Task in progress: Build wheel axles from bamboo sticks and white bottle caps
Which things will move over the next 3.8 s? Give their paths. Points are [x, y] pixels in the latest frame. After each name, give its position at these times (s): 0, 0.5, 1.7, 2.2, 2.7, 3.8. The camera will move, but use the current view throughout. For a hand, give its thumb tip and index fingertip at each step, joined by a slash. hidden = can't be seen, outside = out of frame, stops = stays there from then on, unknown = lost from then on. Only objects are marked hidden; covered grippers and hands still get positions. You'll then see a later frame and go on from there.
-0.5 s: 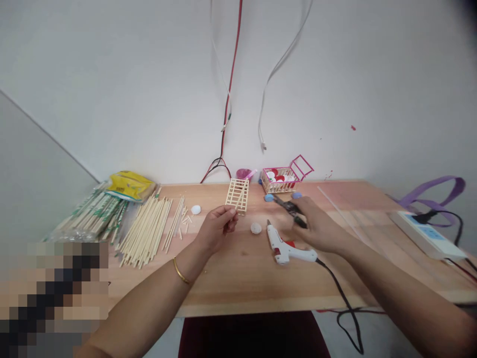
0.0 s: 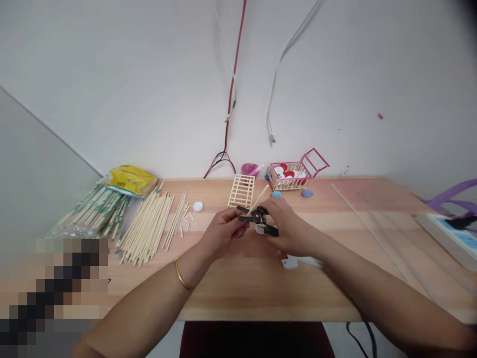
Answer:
left hand: [248, 217]/[247, 222] [253, 222]/[251, 225] [255, 225]/[250, 227] stops
right hand: [268, 231]/[258, 216] [266, 235]/[258, 220] [274, 240]/[258, 227] stops

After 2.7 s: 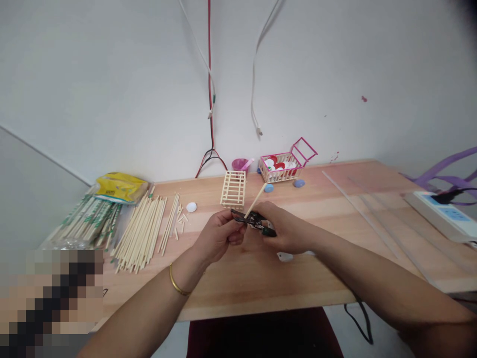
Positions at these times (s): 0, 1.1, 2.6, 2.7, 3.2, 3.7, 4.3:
green-handled cutting pliers: [256, 222] [256, 223] [281, 205] [292, 207] [306, 205] stops
bamboo stick: [252, 205] [251, 206] [228, 240] [229, 245] [233, 246] [232, 223] [246, 225]
short bamboo offcut: hidden hidden hidden [244, 213] [244, 226] [266, 214] [269, 212]
left hand: [246, 220]/[242, 226] [245, 221]/[242, 224] [241, 227]/[243, 213] [245, 234]/[248, 221] [250, 234]/[254, 225] [231, 209]/[230, 201] [235, 213]/[235, 211]
right hand: [266, 235]/[249, 223] [265, 233]/[251, 221] [289, 217]/[283, 209] [299, 215]/[299, 207] [257, 222]/[246, 221] [268, 200]/[263, 202] [257, 235]/[256, 241]

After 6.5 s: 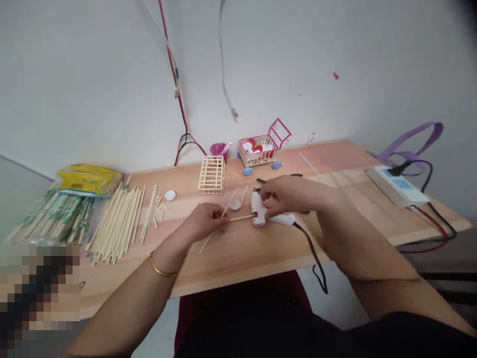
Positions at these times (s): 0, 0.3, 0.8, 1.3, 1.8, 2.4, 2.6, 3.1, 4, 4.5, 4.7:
green-handled cutting pliers: [277, 180] [277, 180] [277, 180] [277, 180] [277, 180] [277, 180] [277, 180] [277, 180] [277, 180] [286, 185] [307, 178]
bamboo stick: [240, 218] [240, 218] [242, 196] [236, 200] [233, 206] [231, 204] [231, 202] [228, 213] [227, 228] stops
bamboo stick: [221, 218] [229, 215] [224, 209] [213, 202] [228, 195] [230, 192] [230, 189] [222, 202] [220, 182] [214, 181] [214, 180]
left hand: [229, 220]/[227, 225] [225, 223]/[222, 230] [235, 211]/[232, 214] [217, 196]/[226, 190] [231, 209]/[236, 206] [230, 207]/[237, 206] [230, 206]/[236, 208] [223, 198]/[227, 197] [220, 197]/[225, 199] stops
right hand: [265, 215]/[266, 203] [274, 219]/[271, 212] [259, 204]/[261, 198] [231, 207]/[230, 210] [229, 214]/[232, 219] [229, 217]/[230, 220] [228, 217]/[229, 221] [228, 222]/[231, 228] [280, 200]/[271, 169] [293, 196]/[290, 180] [304, 187]/[300, 175]

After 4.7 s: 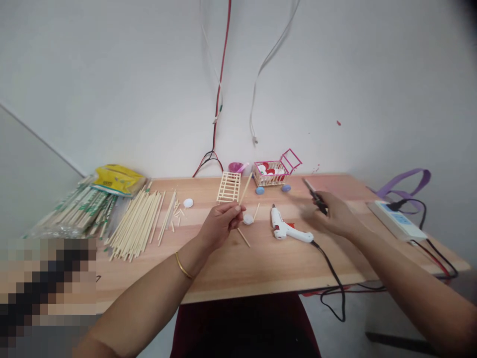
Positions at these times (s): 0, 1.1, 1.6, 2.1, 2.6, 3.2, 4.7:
green-handled cutting pliers: [318, 201] [257, 217] [258, 217] [262, 239] [266, 244] [303, 209] [318, 205]
bamboo stick: [244, 191] [256, 200] [257, 200] [250, 236] [254, 239] [241, 234] [248, 202]
left hand: [242, 207]/[245, 211] [247, 216]/[249, 220] [249, 215]/[251, 209] [253, 248]/[266, 222] [255, 251]/[268, 224] [251, 226]/[255, 210] unknown
right hand: [314, 210]/[310, 199] [266, 231]/[254, 210] [266, 232]/[253, 213] [272, 255]/[246, 233] [275, 261]/[255, 242] [300, 219]/[301, 212] [258, 208]/[254, 210]

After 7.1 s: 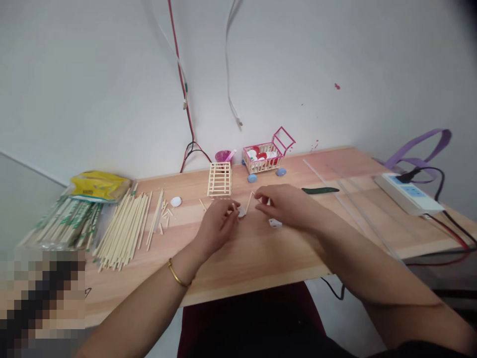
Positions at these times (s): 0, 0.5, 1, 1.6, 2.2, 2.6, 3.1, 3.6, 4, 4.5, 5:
white hot glue gun: [277, 221] [285, 219] [276, 197] [267, 202] [263, 208] [262, 209] stops
bamboo stick: [236, 211] [238, 219] [233, 220] [223, 204] [224, 205] [225, 206] [225, 207] [227, 208] stops
left hand: [237, 212]/[241, 210] [238, 211]/[244, 209] [235, 213]/[233, 221] [224, 203]/[225, 206] [227, 205]/[228, 208] [228, 206]/[230, 209] [228, 206]/[229, 210] [231, 209]/[231, 213] stops
right hand: [257, 205]/[256, 200] [295, 232]/[292, 219] [280, 212]/[280, 206] [267, 216]/[272, 216] [263, 223]/[269, 222] [263, 223]/[269, 222] [262, 224]/[267, 223] [260, 225]/[270, 224] stops

